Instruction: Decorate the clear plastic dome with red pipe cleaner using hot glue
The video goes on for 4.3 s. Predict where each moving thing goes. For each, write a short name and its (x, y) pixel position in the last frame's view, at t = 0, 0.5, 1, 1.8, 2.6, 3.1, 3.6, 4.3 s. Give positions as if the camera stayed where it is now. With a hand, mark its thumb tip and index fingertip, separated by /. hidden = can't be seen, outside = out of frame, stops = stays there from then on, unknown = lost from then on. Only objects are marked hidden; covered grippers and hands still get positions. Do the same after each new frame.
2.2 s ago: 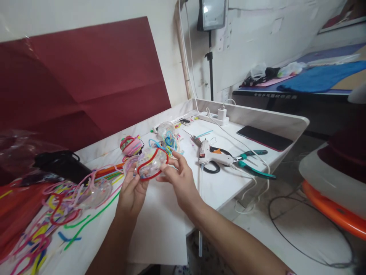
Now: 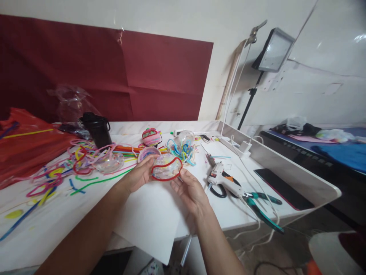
clear plastic dome with red pipe cleaner outline: (166, 167) (158, 173) (159, 175) (164, 174) (159, 167) (155, 165) (155, 167) (158, 181)
left hand: (155, 158)/(159, 157) (162, 167)/(164, 158) (163, 172)/(163, 162) (157, 161)/(165, 162) (149, 164)/(155, 152) (149, 165)/(151, 149) (148, 166)/(146, 148) (158, 170)/(159, 157)
right hand: (178, 169)/(179, 169) (170, 174)/(170, 174) (170, 177)/(171, 178) (175, 171)/(175, 170) (173, 162)/(176, 167) (174, 160)/(174, 166) (181, 162)/(174, 167) (203, 195)/(197, 194)

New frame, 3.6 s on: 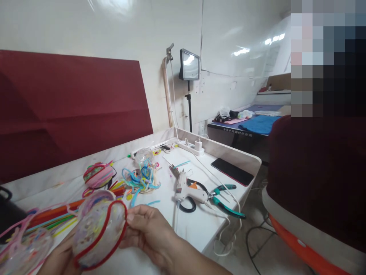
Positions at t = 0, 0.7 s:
clear plastic dome with red pipe cleaner outline: (100, 232) (117, 243)
left hand: (91, 235)/(88, 203) (112, 228)/(112, 205)
right hand: (127, 215)/(126, 218) (170, 236)/(164, 239)

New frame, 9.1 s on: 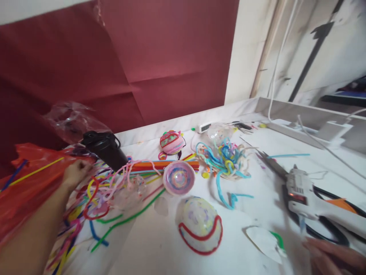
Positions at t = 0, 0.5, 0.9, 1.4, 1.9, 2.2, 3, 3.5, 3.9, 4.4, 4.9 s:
clear plastic dome with red pipe cleaner outline: (199, 224) (199, 224) (199, 224) (199, 224) (199, 224) (200, 219) (201, 215) (201, 217) (201, 217) (203, 224) (203, 224)

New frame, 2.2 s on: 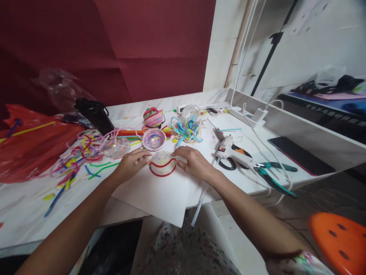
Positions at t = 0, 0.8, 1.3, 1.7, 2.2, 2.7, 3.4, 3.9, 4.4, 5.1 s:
left hand: (150, 159)/(151, 157) (155, 160)/(156, 155) (155, 162)/(157, 156) (155, 162)/(156, 156) (145, 155)/(148, 154) (150, 164)/(154, 165) (142, 147)/(143, 143) (143, 133)/(143, 134) (138, 134)/(139, 132) (147, 160)/(146, 164)
right hand: (176, 161)/(170, 158) (171, 159)/(169, 155) (172, 161)/(169, 155) (168, 164)/(168, 153) (178, 166)/(176, 166) (177, 193)/(177, 200) (215, 183)/(206, 176) (213, 184)/(204, 182) (191, 181)/(182, 180) (192, 191)/(182, 189)

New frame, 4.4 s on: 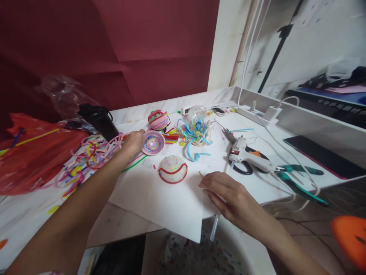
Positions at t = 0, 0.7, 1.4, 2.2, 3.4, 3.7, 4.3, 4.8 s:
clear plastic dome with red pipe cleaner outline: (173, 169) (173, 169) (173, 169) (173, 169) (173, 168) (174, 168) (170, 160) (167, 166)
left hand: (144, 138)/(145, 136) (155, 166)/(154, 170) (159, 173)/(159, 175) (160, 173)/(159, 175) (162, 164)/(163, 165) (165, 165)/(165, 165) (159, 161)/(158, 152) (155, 162)/(162, 154)
right hand: (209, 191)/(198, 190) (210, 201)/(198, 200) (208, 203)/(197, 201) (190, 177)/(180, 163) (188, 173)/(182, 160) (188, 170)/(183, 156) (183, 163)/(183, 154) (182, 163)/(184, 156)

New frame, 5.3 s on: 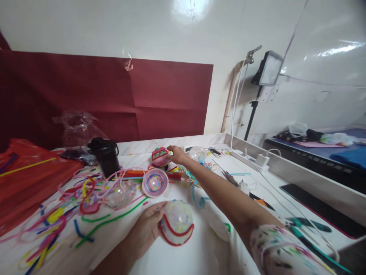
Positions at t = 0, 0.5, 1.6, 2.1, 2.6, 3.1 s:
pink pipe cleaner decorated ball with ears: (161, 157) (162, 158) (166, 159) (164, 158) (163, 155) (162, 147)
right hand: (165, 156)/(165, 151) (158, 152)/(160, 149) (169, 168)/(166, 153) (168, 168)/(164, 151) (163, 166)/(164, 151) (160, 154)/(162, 142)

